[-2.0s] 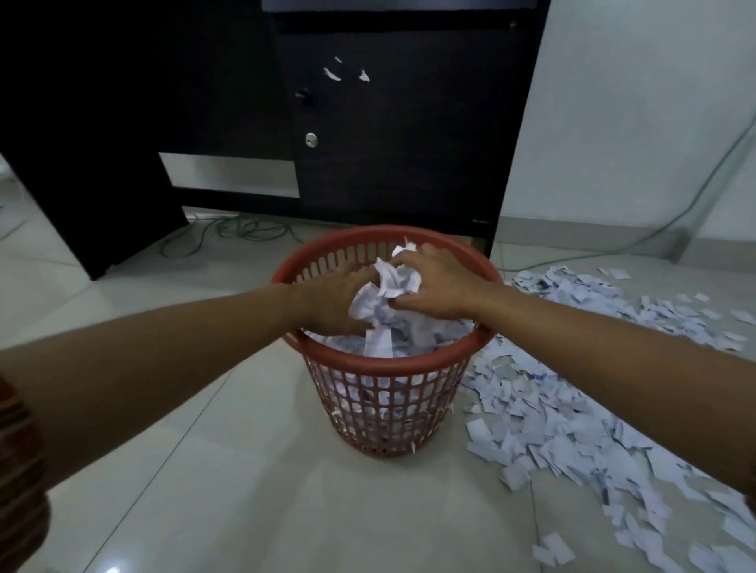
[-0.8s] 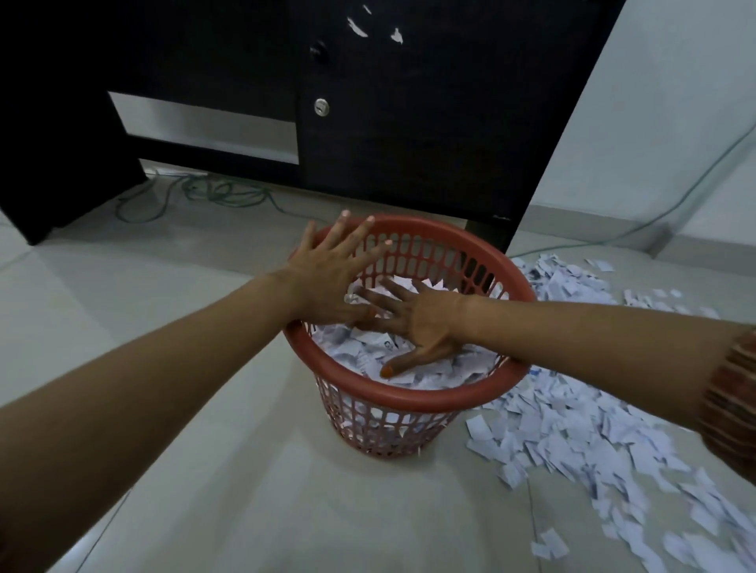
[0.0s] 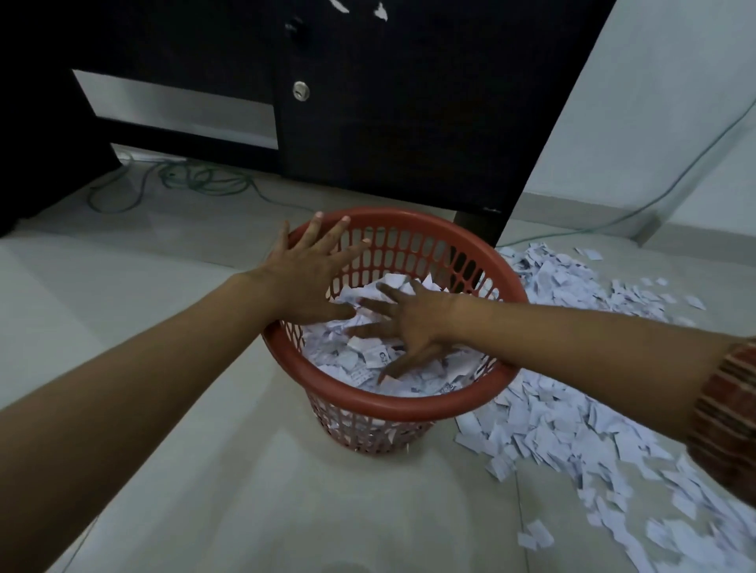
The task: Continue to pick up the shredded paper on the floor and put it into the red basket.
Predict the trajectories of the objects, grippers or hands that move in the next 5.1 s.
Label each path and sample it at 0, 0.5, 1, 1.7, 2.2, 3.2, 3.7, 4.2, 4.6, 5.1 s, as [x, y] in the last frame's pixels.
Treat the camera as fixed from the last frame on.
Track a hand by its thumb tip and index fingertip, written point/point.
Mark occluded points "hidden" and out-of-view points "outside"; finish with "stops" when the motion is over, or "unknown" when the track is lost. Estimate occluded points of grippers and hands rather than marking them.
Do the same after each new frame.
handful of white paper scraps: hidden hidden hidden hidden hidden [606, 474] [608, 476] [616, 479] [613, 478] [638, 385]
handful of white paper scraps: hidden hidden hidden hidden hidden [730, 530] [700, 503] [667, 511] [662, 491] [694, 393]
left hand: [360, 308]/[369, 231] [476, 307]/[499, 243] [627, 396]/[657, 358] [505, 477]/[523, 438] [533, 487]/[546, 445] [662, 552]/[619, 469] [643, 510]/[618, 490] [644, 498]/[620, 481] [624, 495]/[617, 478] [641, 394]/[635, 386]
right hand: [384, 377]/[348, 326] [478, 310]/[457, 278] [598, 436]/[578, 391] outside/[513, 527] [598, 543]/[570, 475] [700, 555]/[709, 499] [651, 529]/[664, 471] [668, 518]/[667, 510] [658, 501]/[668, 499] [685, 394]/[702, 405]

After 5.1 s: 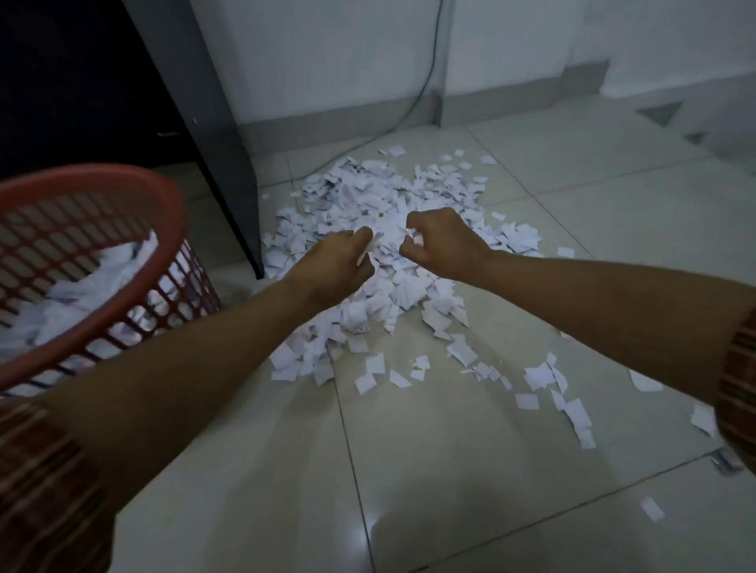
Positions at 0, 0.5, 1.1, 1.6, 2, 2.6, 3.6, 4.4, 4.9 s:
handful of white paper scraps: [360, 252] [190, 120] [57, 298] hidden hidden hidden hidden hidden hidden
handful of white paper scraps: [412, 237] [266, 126] [53, 225] hidden hidden hidden hidden hidden hidden
handful of white paper scraps: hidden hidden hidden hidden hidden [647, 356] [647, 356] [647, 356] [596, 330]
left hand: [365, 259]/[358, 254] [190, 143]/[187, 125] [85, 273]/[86, 254] [87, 183]/[76, 181] [305, 173]/[295, 178] [504, 321]/[503, 296] [544, 374]/[538, 350] [598, 419]/[568, 373] [535, 379]/[508, 342]
right hand: [407, 242]/[421, 245] [259, 136]/[274, 147] [5, 203]/[44, 221] [105, 194]/[129, 214] [308, 224]/[311, 207] [531, 368]/[526, 341] [556, 390]/[566, 357] [654, 422]/[700, 401] [562, 355]/[588, 323]

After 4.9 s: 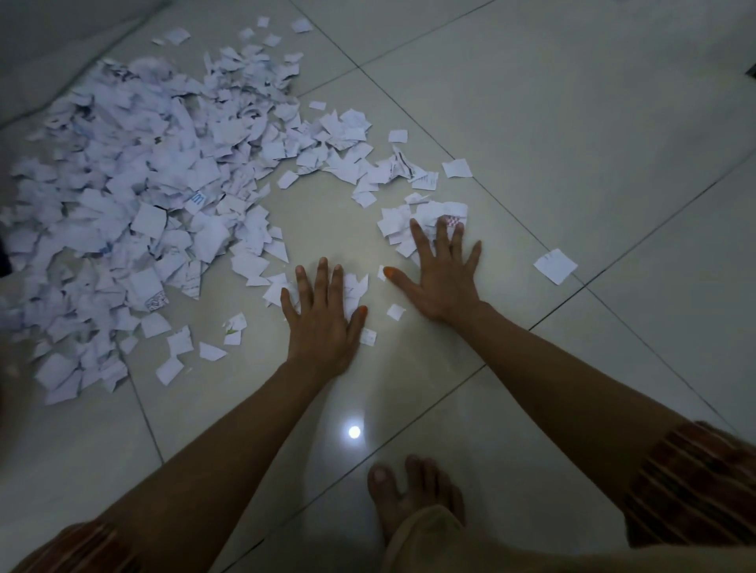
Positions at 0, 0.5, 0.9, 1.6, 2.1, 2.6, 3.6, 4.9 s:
handful of white paper scraps: hidden hidden hidden hidden hidden [201, 227] [247, 239] outside
handful of white paper scraps: [423, 227] [418, 231] [402, 223] [347, 246] [311, 240] [293, 229] [291, 244] outside
left hand: [361, 304]/[334, 268] [406, 312]/[379, 268] [355, 308]/[322, 266] [326, 290]/[298, 255] [274, 277]/[244, 243] [267, 237]/[213, 189] [247, 245]/[228, 241] outside
right hand: [388, 267]/[415, 219] [477, 250]/[523, 224] [354, 250]/[391, 196] [339, 273]/[357, 228] [281, 290]/[305, 214] [286, 249]/[292, 236] [299, 253]/[311, 252] outside

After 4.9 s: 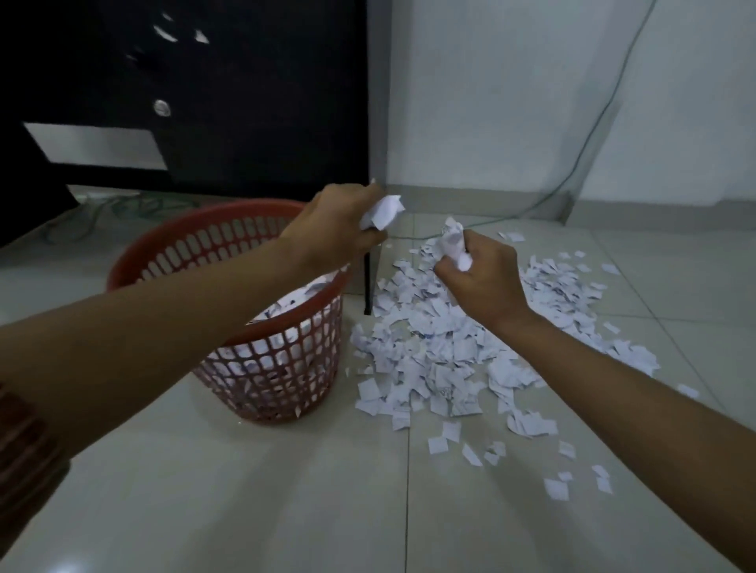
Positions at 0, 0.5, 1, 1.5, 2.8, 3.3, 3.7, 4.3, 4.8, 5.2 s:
handful of white paper scraps: [383, 213] [242, 221] hidden hidden hidden hidden hidden hidden hidden hidden
handful of white paper scraps: [455, 245] [280, 222] hidden hidden hidden hidden hidden hidden hidden hidden
handful of white paper scraps: hidden hidden hidden hidden hidden [680, 411] [687, 413] [616, 374] [557, 379] [538, 385]
left hand: [382, 228]/[372, 211] [254, 236]/[242, 227] [250, 240]/[257, 234] [317, 217]/[325, 202] [478, 417]/[469, 383] [516, 411]/[496, 379] [561, 426]/[539, 393] [539, 416]/[521, 383] [498, 443]/[469, 384] [529, 453]/[476, 380]
right hand: [446, 258]/[460, 271] [278, 233]/[282, 233] [279, 246]/[277, 253] [324, 222]/[327, 208] [521, 454]/[553, 440] [543, 422]/[562, 389] [646, 421]/[691, 409] [566, 375]/[590, 354] [497, 396]/[512, 357] [512, 394]/[515, 384]

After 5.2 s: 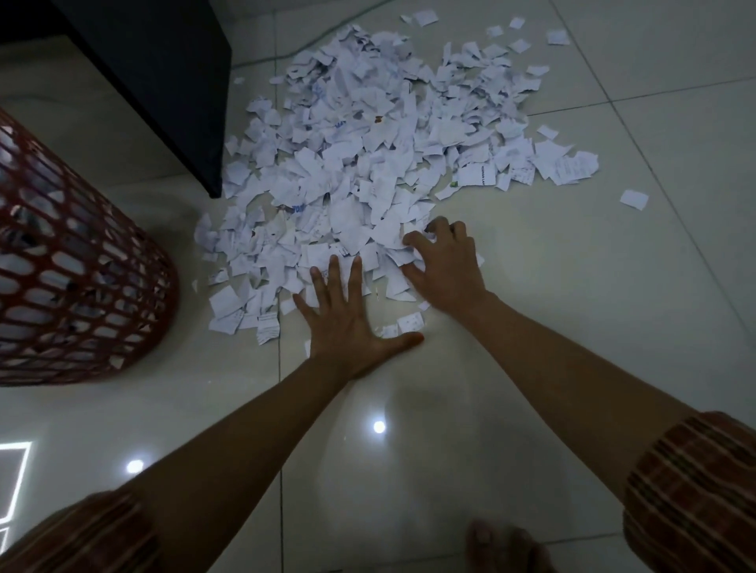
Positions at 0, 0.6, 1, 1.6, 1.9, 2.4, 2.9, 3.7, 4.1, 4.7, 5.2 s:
handful of white paper scraps: [337, 289] [355, 270] [363, 266] [356, 258] [332, 222] outside outside hidden hidden hidden hidden
handful of white paper scraps: [425, 246] [416, 252] [410, 260] [405, 251] [393, 209] outside hidden hidden hidden hidden hidden
left hand: [418, 334]/[352, 256] [391, 286]/[358, 249] [364, 277]/[358, 271] [330, 279]/[341, 266] [319, 239]/[318, 235] [58, 24]/outside outside outside outside [16, 62]/[36, 39] [277, 278]/[273, 210]
right hand: [406, 261]/[413, 244] [419, 262]/[426, 252] [413, 266]/[428, 267] [412, 257]/[430, 256] [396, 210]/[413, 213] outside outside outside outside [66, 63]/[90, 51] [347, 261]/[362, 217]

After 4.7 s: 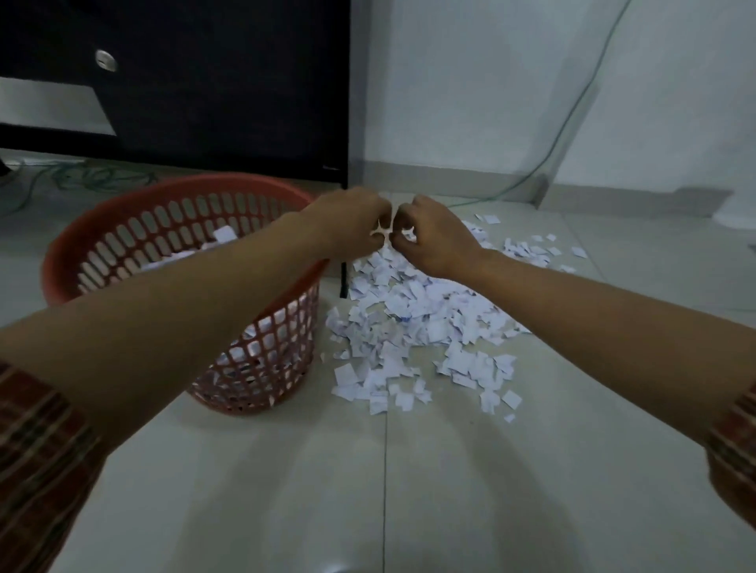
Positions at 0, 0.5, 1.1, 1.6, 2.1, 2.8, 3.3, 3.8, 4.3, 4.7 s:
handful of white paper scraps: hidden hidden [384, 351] [403, 347] [406, 350] [432, 299] [370, 199] [202, 229] [152, 249] hidden
handful of white paper scraps: hidden hidden [466, 362] [438, 343] [434, 352] [459, 291] [433, 181] [251, 200] [240, 251] hidden
left hand: [383, 233]/[386, 224] [413, 365]/[411, 319] [420, 380]/[398, 320] [398, 364]/[398, 356] [395, 366]/[400, 362] [422, 305]/[432, 299] [358, 208]/[372, 196] [192, 236]/[205, 221] [164, 248]/[165, 208] [248, 205]/[250, 205]
right hand: [393, 235]/[399, 231] [459, 365]/[467, 337] [440, 379]/[459, 341] [427, 367]/[436, 310] [447, 357]/[440, 350] [473, 298]/[467, 291] [444, 186]/[437, 173] [261, 203]/[250, 195] [240, 271]/[225, 214] [276, 236]/[287, 241]

